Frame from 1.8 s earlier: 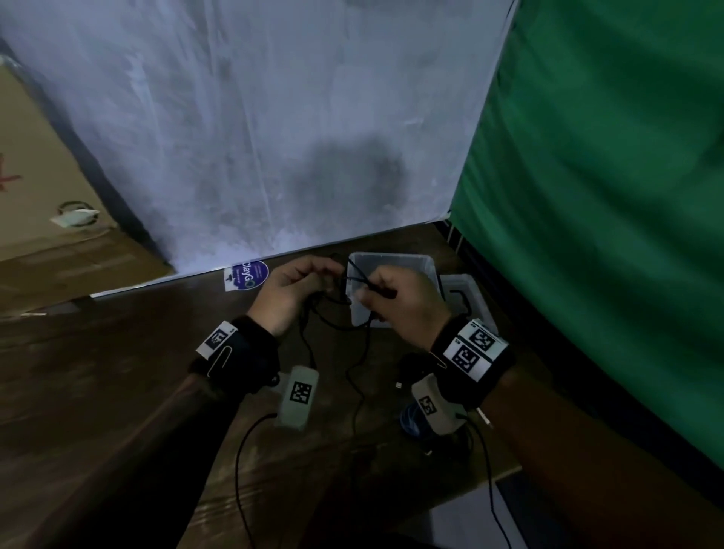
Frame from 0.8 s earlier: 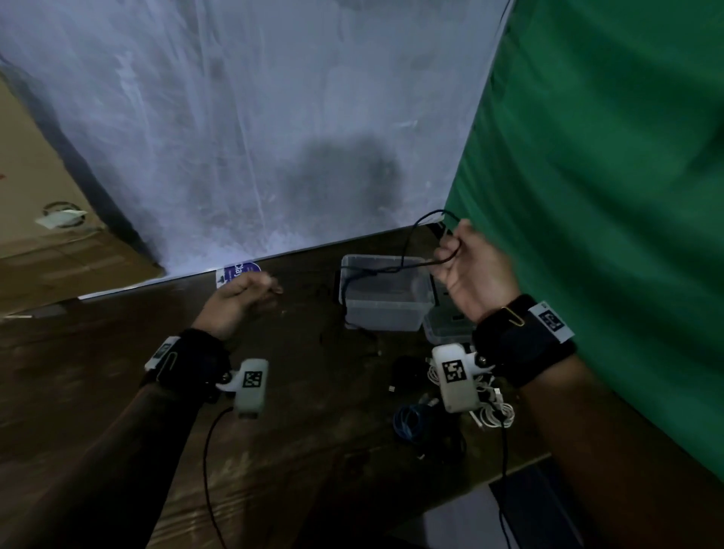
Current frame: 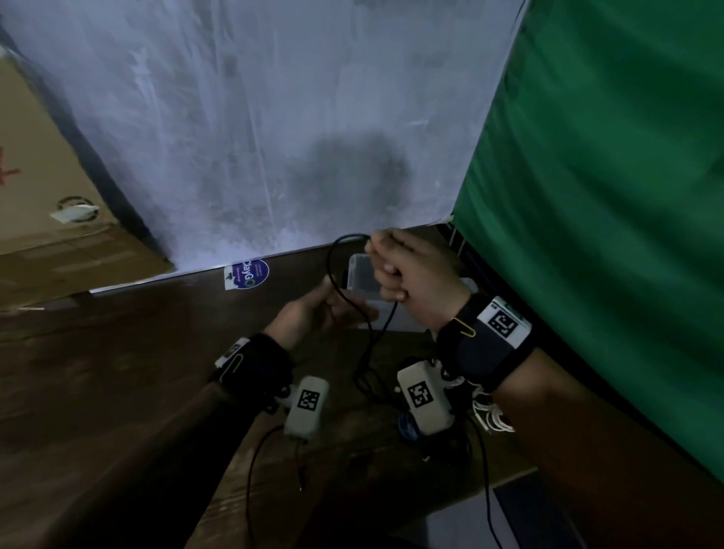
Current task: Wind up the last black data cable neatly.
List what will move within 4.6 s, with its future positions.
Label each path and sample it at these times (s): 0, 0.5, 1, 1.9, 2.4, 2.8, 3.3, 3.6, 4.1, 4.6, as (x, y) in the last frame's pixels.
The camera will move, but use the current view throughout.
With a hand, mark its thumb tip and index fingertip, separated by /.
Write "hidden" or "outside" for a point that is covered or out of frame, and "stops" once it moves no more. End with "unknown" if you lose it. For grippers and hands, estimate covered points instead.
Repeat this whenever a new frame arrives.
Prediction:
long black USB cable: (360, 311) (358, 306) (392, 280) (409, 304) (391, 301) (358, 323) (359, 291) (358, 287) (391, 243) (380, 296)
left hand: (340, 280)/(364, 310) (269, 244)/(296, 268) (357, 257)/(354, 236) (364, 332)/(374, 339) (238, 306)/(245, 306) (305, 259)/(312, 276) (320, 279)/(327, 273) (299, 227)/(314, 239) (287, 266)/(289, 267) (338, 313)/(321, 264)
right hand: (376, 233)/(370, 252) (466, 221)/(462, 228) (437, 219)/(420, 249) (483, 188)/(475, 204) (493, 218)/(480, 236) (372, 298)/(360, 279) (387, 248)/(395, 265) (379, 264)/(388, 279) (432, 244)/(449, 267) (406, 224)/(397, 258)

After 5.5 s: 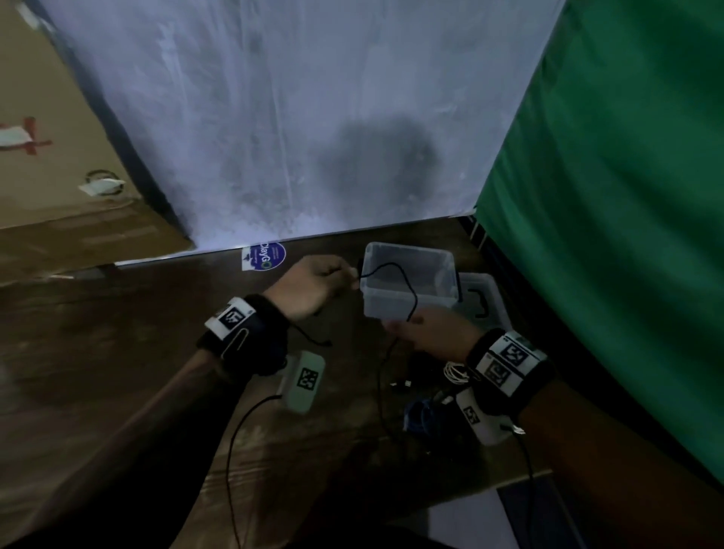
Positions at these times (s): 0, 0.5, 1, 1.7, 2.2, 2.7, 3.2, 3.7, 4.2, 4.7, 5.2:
long black USB cable: (405, 283) (393, 292) (415, 285) (361, 287) (389, 292) (376, 285) (390, 276) (393, 298) (381, 272) (386, 295) (374, 269)
left hand: (355, 269)/(355, 287) (388, 283)/(385, 297) (407, 273)/(397, 292) (364, 260)/(378, 259) (388, 282)/(406, 295) (379, 279)/(396, 281) (388, 255)/(403, 251) (390, 289)/(411, 300) (378, 248)/(390, 248) (388, 282)/(406, 294) (364, 234)/(379, 230)
right hand: (382, 319)/(403, 343) (399, 278)/(401, 289) (420, 278)/(415, 291) (356, 324)/(350, 322) (408, 268)/(404, 280) (389, 311)/(383, 322) (403, 311)/(389, 318) (415, 277)/(404, 289) (390, 306)/(378, 312) (406, 275)/(402, 294) (389, 303)/(375, 316)

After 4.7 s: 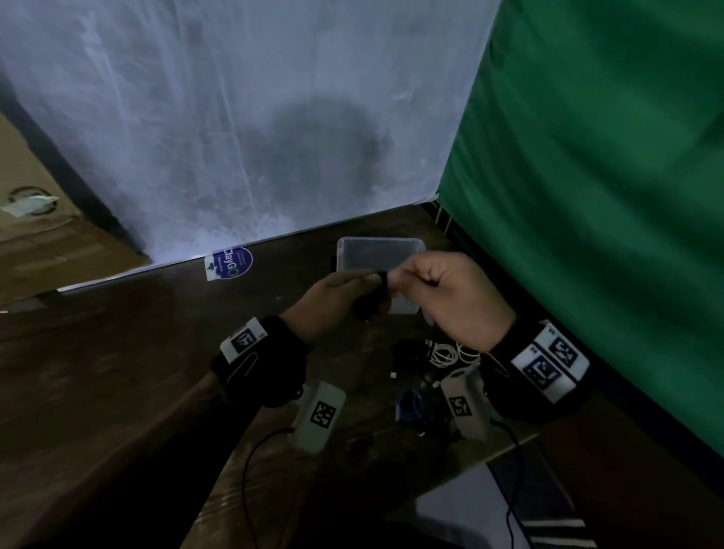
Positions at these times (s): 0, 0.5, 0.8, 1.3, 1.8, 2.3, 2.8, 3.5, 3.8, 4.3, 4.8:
long black USB cable: (374, 294) (359, 269) (356, 286) (369, 289) (326, 254) (391, 306) (371, 277) (387, 320) (374, 291) (378, 287) (382, 301)
left hand: (373, 280)/(393, 291) (344, 234)/(360, 229) (358, 267)/(368, 274) (373, 258)/(371, 285) (301, 229)/(308, 231) (388, 291)/(402, 303) (360, 248)/(380, 249) (399, 289)/(400, 320) (376, 259)/(369, 289) (366, 258)/(377, 276) (375, 272)/(383, 292)
right hand: (393, 273)/(391, 292) (377, 302)/(364, 317) (363, 324)/(367, 335) (401, 274)/(399, 297) (405, 285)/(419, 306) (406, 293)/(398, 293) (398, 301)/(396, 313) (415, 284)/(413, 295) (398, 301)/(384, 287) (401, 286)/(386, 277) (422, 279)/(414, 266)

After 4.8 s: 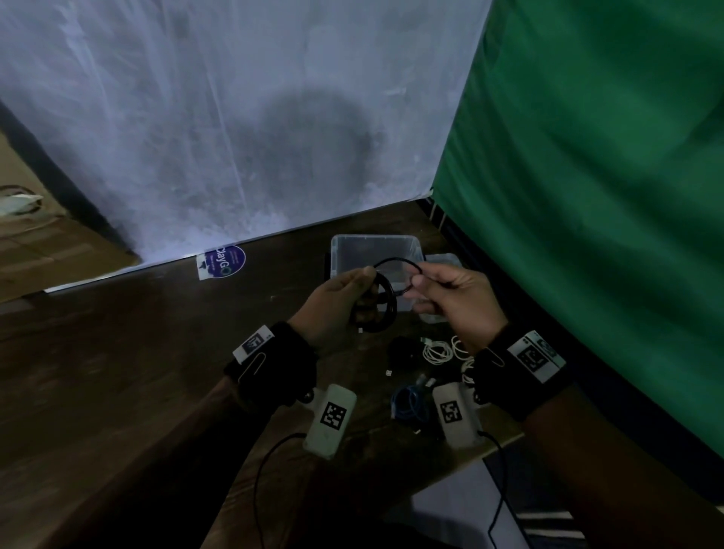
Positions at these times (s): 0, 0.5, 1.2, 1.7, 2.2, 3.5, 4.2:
long black USB cable: (377, 300) (384, 298) (402, 313) (403, 308) (396, 314) (409, 296) (414, 312)
left hand: (368, 272)/(377, 291) (373, 270)/(394, 283) (393, 288)/(411, 291) (416, 306)/(416, 315) (399, 284)/(409, 299) (397, 284)/(401, 282) (420, 296)/(434, 285)
right hand: (416, 278)/(409, 264) (397, 285)/(393, 269) (398, 279)/(409, 297) (411, 271)/(413, 279) (413, 274)/(419, 292) (429, 288)/(420, 281) (420, 312)/(410, 307)

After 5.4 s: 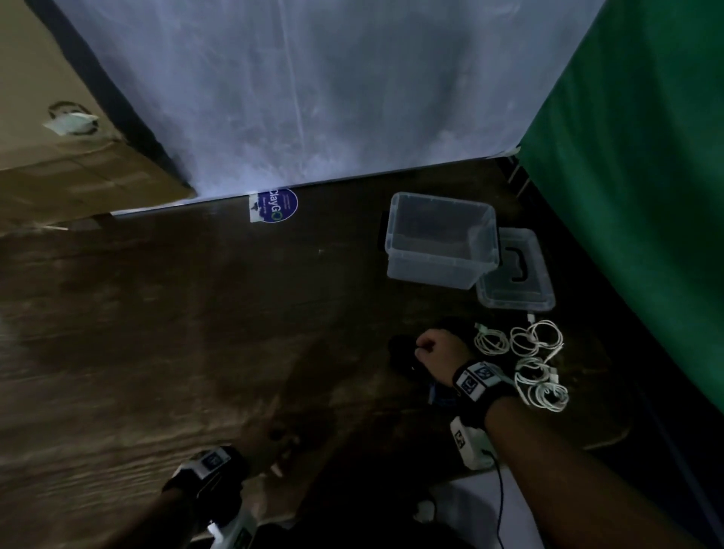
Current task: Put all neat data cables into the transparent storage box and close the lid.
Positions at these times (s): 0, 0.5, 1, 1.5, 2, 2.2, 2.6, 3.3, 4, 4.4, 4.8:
long black USB cable: (404, 354) (406, 350) (406, 350) (405, 340) (426, 238) (399, 273) (406, 278) stops
small coiled black cable: (449, 339) (449, 339) (449, 339) (449, 339) (449, 339) (449, 339) (449, 339) (448, 330) (429, 276) (448, 281) (448, 281)
coiled blue cable: (439, 395) (439, 395) (439, 395) (439, 395) (439, 395) (439, 395) (439, 395) (439, 395) (439, 395) (442, 388) (433, 377)
transparent storage box: (440, 240) (440, 240) (440, 240) (443, 237) (424, 257) (420, 267) (420, 268) (423, 256) (426, 262) stops
right hand: (417, 349)/(417, 345) (442, 323)/(443, 314) (435, 282)/(438, 278) (410, 335)/(413, 330) (435, 239)/(441, 232) (406, 271)/(405, 268) (414, 261)/(415, 265) (448, 326)/(439, 320) (436, 266)/(439, 266) (443, 379)/(437, 367) (436, 363)/(430, 358)

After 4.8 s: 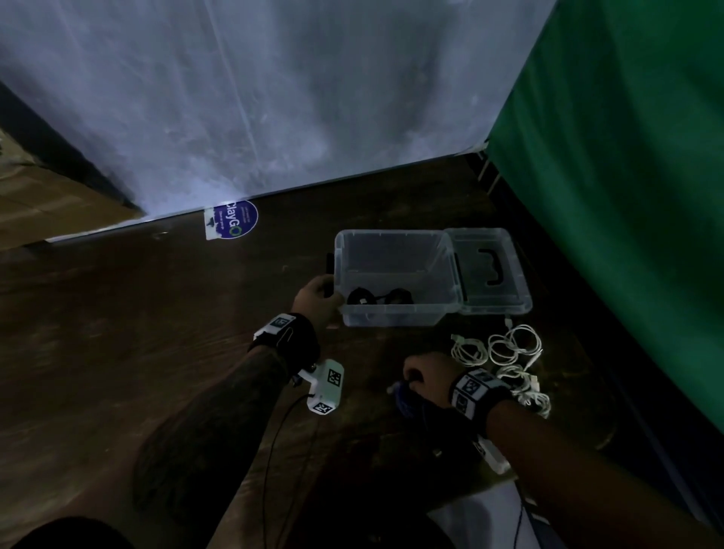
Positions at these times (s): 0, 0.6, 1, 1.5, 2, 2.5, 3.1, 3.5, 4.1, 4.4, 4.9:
coiled blue cable: (409, 400) (393, 289) (383, 292) stops
loosely coiled black cable: (457, 441) (457, 441) (457, 441) (457, 441) (452, 422) (424, 288) (403, 301) stops
small coiled white cable: (468, 351) (468, 351) (468, 351) (468, 351) (468, 351) (468, 351) (468, 351) (465, 354) (435, 295) (431, 310) (431, 310)
transparent storage box: (396, 277) (399, 292) (402, 302) (404, 289) (404, 289) (408, 293) (407, 284) stops
left hand: (341, 296)/(341, 278) (345, 313)/(345, 296) (349, 318)/(349, 300) (344, 296)/(342, 287) (343, 298)/(346, 287) (347, 304)/(351, 292) (345, 293)/(349, 283) stops
right hand: (412, 384)/(406, 378) (404, 282)/(414, 284) (399, 279)/(405, 284) (470, 397)/(486, 406) (454, 411)/(464, 407) (428, 286)/(437, 286) (497, 303)/(500, 304) (462, 338)/(467, 342) (434, 278)/(435, 276) (444, 278)/(442, 273) (474, 388)/(464, 371)

